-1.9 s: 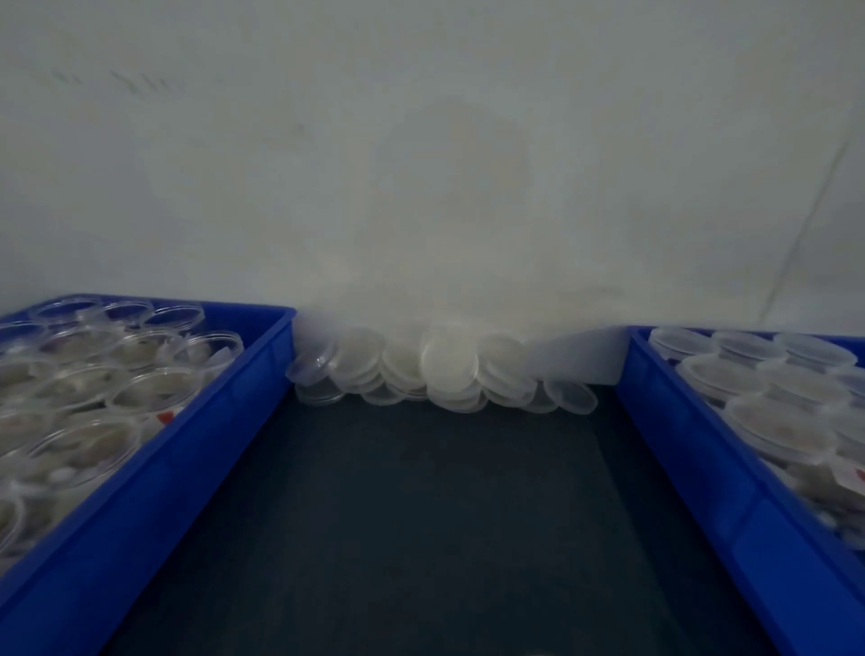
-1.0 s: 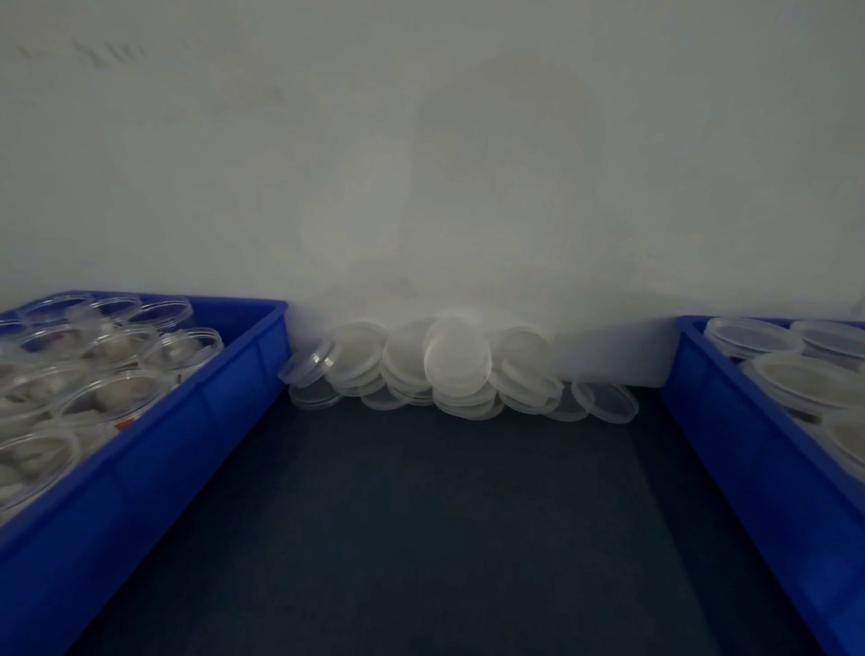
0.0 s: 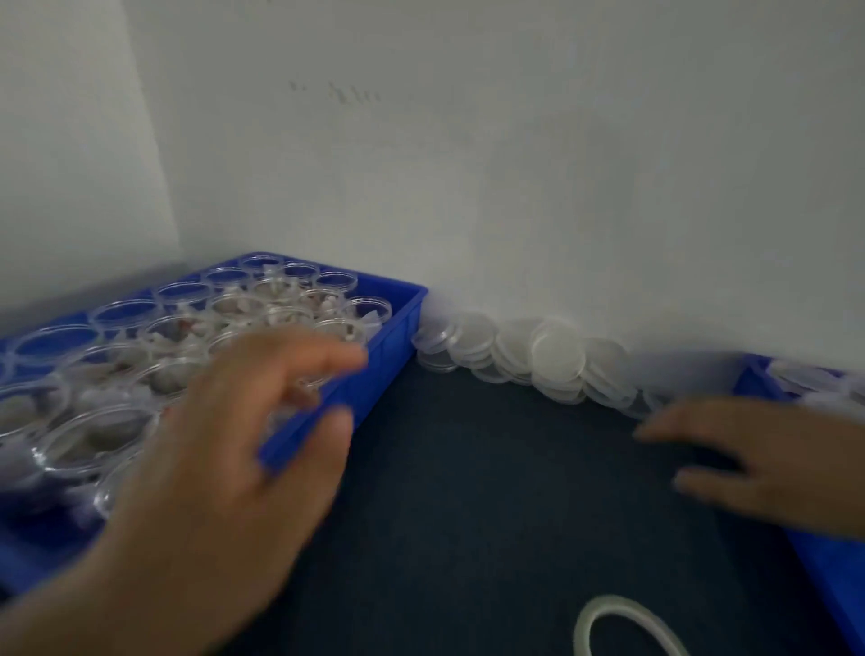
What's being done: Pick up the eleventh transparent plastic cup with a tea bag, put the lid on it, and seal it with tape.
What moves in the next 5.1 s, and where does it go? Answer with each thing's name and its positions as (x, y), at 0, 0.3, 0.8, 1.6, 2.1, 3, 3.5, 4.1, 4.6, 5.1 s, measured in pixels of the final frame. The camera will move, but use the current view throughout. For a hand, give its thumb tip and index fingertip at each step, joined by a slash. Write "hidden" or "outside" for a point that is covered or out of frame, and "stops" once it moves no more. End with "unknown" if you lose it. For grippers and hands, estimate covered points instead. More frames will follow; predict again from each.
clear plastic cup with tea bags: (366, 317) (366, 317) (380, 313) (603, 358) (576, 510) (575, 508) (568, 560) (541, 605) (532, 611) (539, 613)
translucent round plastic lid: (658, 400) (658, 400) (658, 400) (658, 400) (658, 400) (703, 368) (632, 491) (561, 549) (552, 554) (555, 566)

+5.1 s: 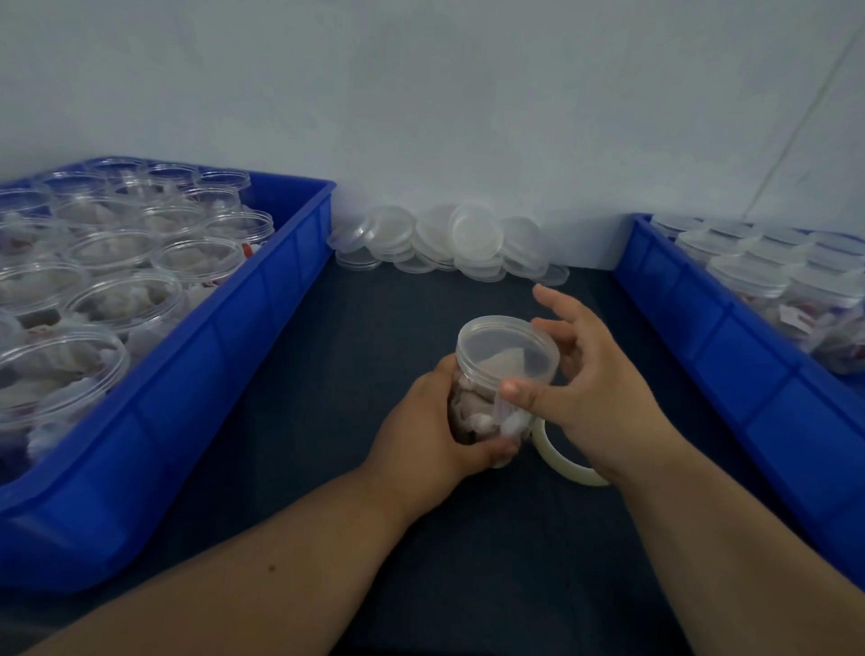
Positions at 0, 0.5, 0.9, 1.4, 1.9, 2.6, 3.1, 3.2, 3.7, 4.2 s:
clear plastic cup with tea bags: (496, 400) (502, 399) (503, 397) (499, 395) (526, 412) (526, 412) (526, 412) (526, 412) (509, 405) (561, 447)
translucent round plastic lid: (507, 350) (513, 351) (513, 352) (509, 353) (518, 355) (518, 355) (518, 355) (518, 355) (515, 352) (575, 333)
roll of clear tape: (574, 450) (574, 450) (574, 450) (574, 450) (611, 450) (587, 408) (699, 460) (680, 452) (656, 392) (770, 316)
left hand: (523, 448)/(493, 364) (522, 450)/(493, 365) (522, 449)/(492, 364) (523, 443)/(495, 373) (482, 414)/(408, 319) (559, 435)/(542, 382) (591, 500)/(577, 491) (566, 459)/(562, 471) (532, 437)/(468, 291) (604, 403)/(533, 259)
right hand: (492, 396)/(531, 288) (497, 396)/(534, 289) (491, 380)/(519, 287) (450, 368)/(531, 296) (584, 466)/(601, 482) (579, 499)/(577, 481) (611, 483)/(565, 433) (600, 491)/(567, 459) (573, 410)/(566, 418) (674, 378)/(649, 407)

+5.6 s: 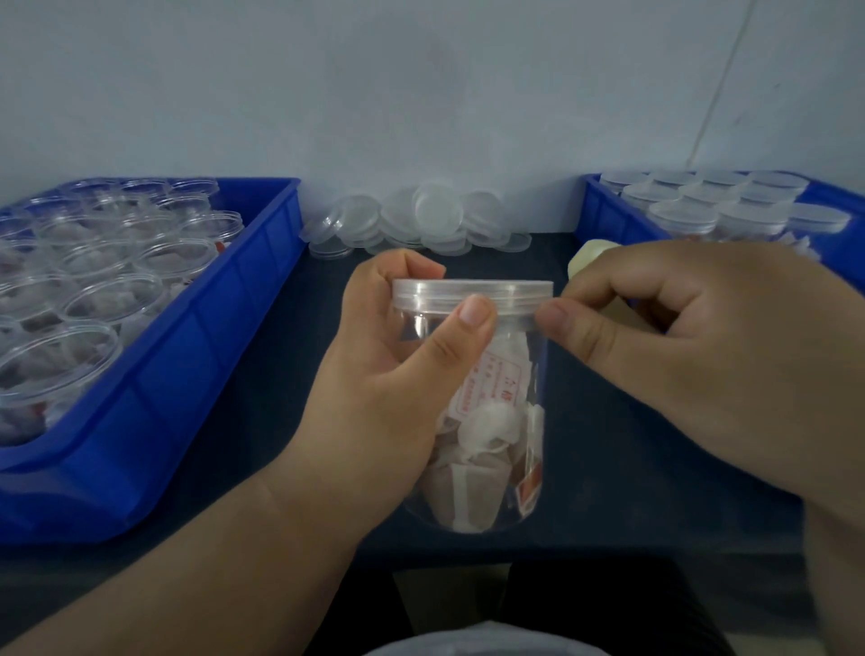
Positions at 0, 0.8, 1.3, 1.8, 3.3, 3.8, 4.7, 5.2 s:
clear plastic cup with tea bags: (474, 408) (488, 423) (489, 423) (491, 413) (495, 426) (469, 425) (490, 410) (465, 432)
translucent round plastic lid: (473, 293) (488, 293) (489, 288) (499, 298) (496, 314) (479, 326) (502, 313) (466, 334)
roll of clear tape: (605, 277) (635, 350) (638, 331) (625, 339) (618, 333) (596, 344) (618, 342) (597, 355)
left hand: (475, 312)/(456, 271) (482, 310)/(500, 305) (454, 284)/(526, 293) (479, 302)/(508, 300) (463, 315)/(494, 321) (489, 325)/(495, 341) (466, 330)/(475, 288) (473, 348)/(463, 315)
right hand: (529, 296)/(546, 349) (619, 302)/(558, 232) (590, 291)/(576, 216) (575, 295)/(558, 234) (570, 300)/(553, 248) (581, 328)/(549, 263) (567, 320)/(547, 266) (605, 316)/(564, 266)

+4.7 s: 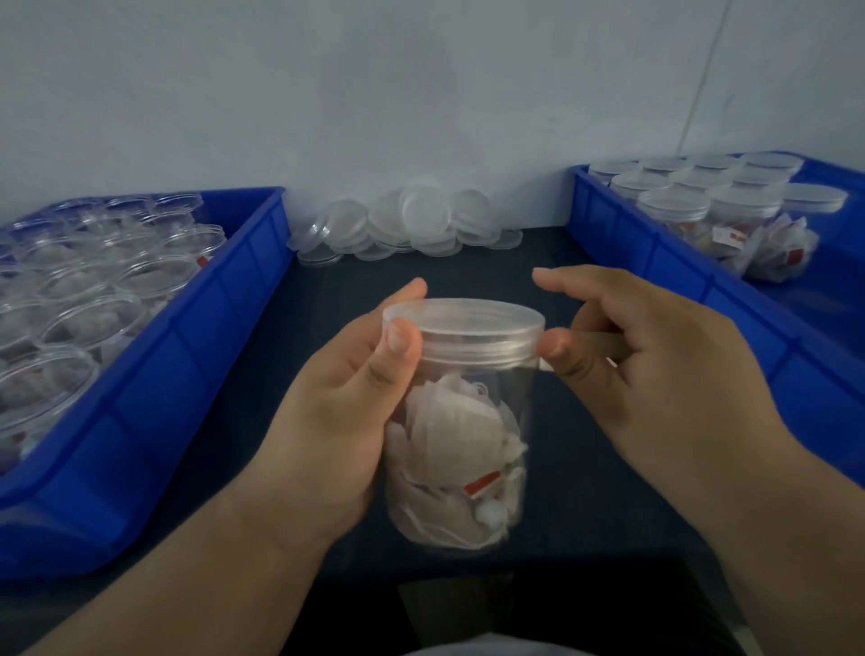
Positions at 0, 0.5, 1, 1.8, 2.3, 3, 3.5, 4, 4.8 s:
clear plastic cup with tea bags: (458, 430) (441, 449) (461, 451) (458, 444) (463, 462) (466, 429) (461, 457) (466, 446) (446, 445)
translucent round plastic lid: (464, 326) (436, 346) (450, 332) (449, 342) (448, 347) (457, 338) (446, 336) (461, 329) (436, 344)
roll of clear tape: (597, 346) (574, 362) (604, 327) (602, 357) (587, 343) (589, 353) (597, 343) (595, 335) (623, 322)
left hand: (423, 348)/(448, 295) (444, 361)/(440, 323) (460, 359)/(432, 301) (492, 383)/(437, 303) (465, 357)/(485, 353) (499, 399)/(463, 301) (443, 346)/(476, 334) (429, 343)/(480, 321) (466, 361)/(440, 330)
right hand: (539, 328)/(523, 268) (578, 322)/(536, 269) (541, 315)/(542, 240) (525, 334)/(515, 239) (571, 342)/(537, 238) (527, 361)/(513, 241) (560, 323)/(542, 221) (534, 322)/(521, 245) (581, 314)/(563, 279)

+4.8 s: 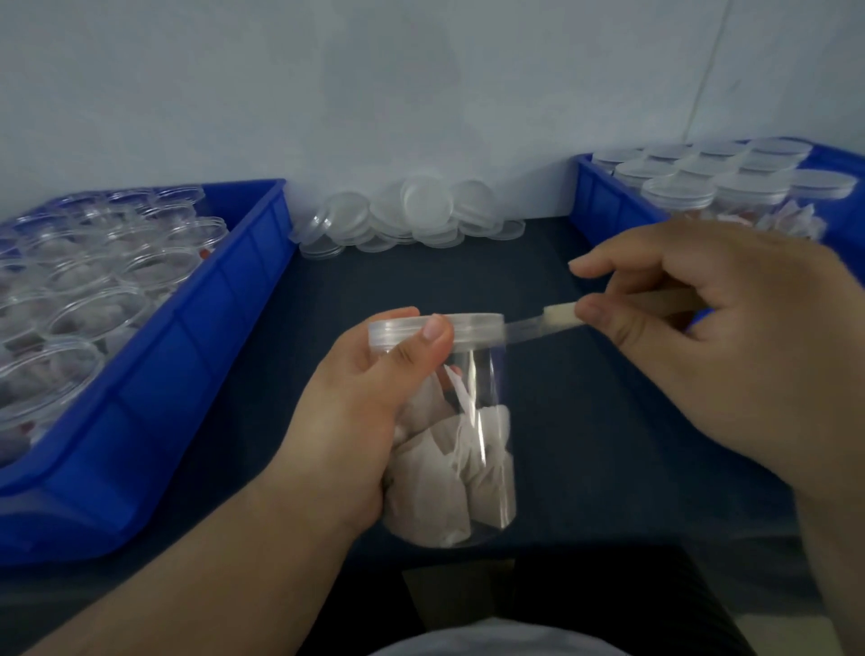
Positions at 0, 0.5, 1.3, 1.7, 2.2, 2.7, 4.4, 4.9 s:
clear plastic cup with tea bags: (447, 431) (468, 451) (455, 447) (456, 444) (446, 438) (501, 414) (458, 485) hidden
translucent round plastic lid: (437, 331) (462, 331) (456, 352) (458, 363) (447, 365) (515, 401) (472, 390) hidden
roll of clear tape: (624, 307) (597, 336) (580, 369) (568, 382) (568, 395) hidden hidden (582, 404)
left hand: (467, 347)/(441, 318) (450, 369)/(476, 309) (502, 383)/(428, 282) (536, 404)/(449, 335) (522, 403)/(439, 334) (565, 394)/(506, 314) (438, 450)/(351, 215) unknown
right hand: (582, 299)/(564, 264) (535, 311)/(508, 314) (528, 367)/(510, 368) (517, 388)/(515, 378) (518, 392)/(484, 384) (557, 308)/(551, 336) (494, 501)/(423, 346) unknown

